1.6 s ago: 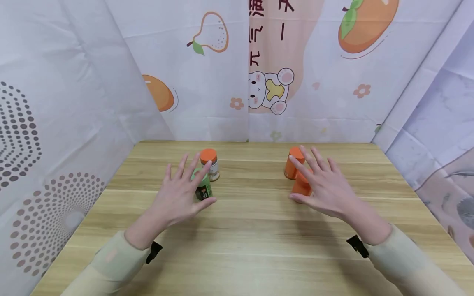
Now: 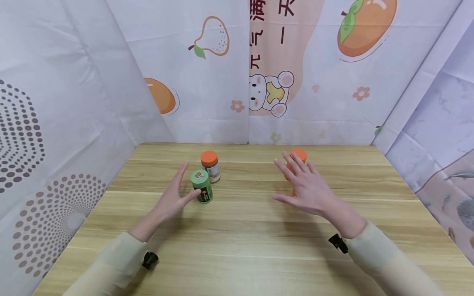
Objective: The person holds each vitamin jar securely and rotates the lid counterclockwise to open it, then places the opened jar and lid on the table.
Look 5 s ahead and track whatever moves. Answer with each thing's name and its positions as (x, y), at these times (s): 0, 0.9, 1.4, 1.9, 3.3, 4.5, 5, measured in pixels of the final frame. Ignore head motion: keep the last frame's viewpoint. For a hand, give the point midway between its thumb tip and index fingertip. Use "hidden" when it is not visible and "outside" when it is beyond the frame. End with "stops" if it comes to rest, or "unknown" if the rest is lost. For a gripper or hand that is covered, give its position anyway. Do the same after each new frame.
green jar lid: (199, 177) (199, 177) (199, 177) (199, 177) (201, 172) (219, 175) (223, 178)
left hand: (190, 176) (195, 181) (195, 184) (198, 184) (198, 180) (211, 184) (214, 186)

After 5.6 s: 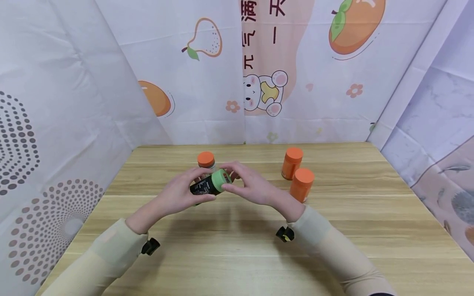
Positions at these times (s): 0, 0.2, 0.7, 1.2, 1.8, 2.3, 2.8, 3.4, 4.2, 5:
right hand: (217, 179) (217, 180) (220, 183) (221, 186) (224, 187) (224, 179) (223, 183) (222, 185) (223, 180) (223, 181)

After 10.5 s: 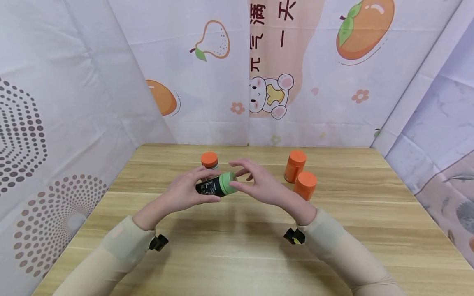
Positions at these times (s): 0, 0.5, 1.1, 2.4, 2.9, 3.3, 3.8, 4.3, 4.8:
right hand: (227, 175) (225, 180) (225, 185) (224, 182) (226, 185) (225, 184) (225, 176) (224, 184) (225, 183)

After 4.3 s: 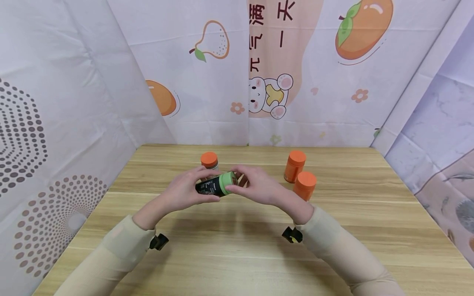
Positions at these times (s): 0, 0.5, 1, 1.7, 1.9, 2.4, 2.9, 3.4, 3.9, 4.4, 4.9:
green jar with black label: (211, 187) (210, 186) (210, 186) (212, 185) (212, 183) (214, 175) (217, 168) (220, 166) (226, 162) (232, 162) (235, 162)
green jar lid: (230, 182) (230, 181) (234, 179) (239, 176) (241, 175) (247, 168) (251, 165) (253, 164) (255, 162) stops
left hand: (218, 189) (218, 187) (216, 187) (216, 187) (216, 185) (218, 176) (219, 167) (222, 164) (228, 159) (233, 159) (235, 158)
right hand: (224, 184) (225, 183) (229, 182) (234, 179) (236, 178) (242, 169) (245, 167) (249, 164) (251, 163) (254, 163) (256, 161)

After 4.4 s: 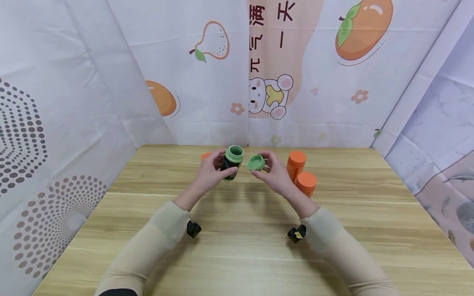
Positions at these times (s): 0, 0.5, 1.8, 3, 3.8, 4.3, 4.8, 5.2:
green jar with black label: (232, 163) (235, 163) (242, 169) stops
green jar lid: (256, 164) (259, 162) (259, 170) (257, 178) stops
right hand: (254, 164) (256, 162) (258, 171) (257, 179) (257, 179) (254, 173) (253, 169) (254, 165)

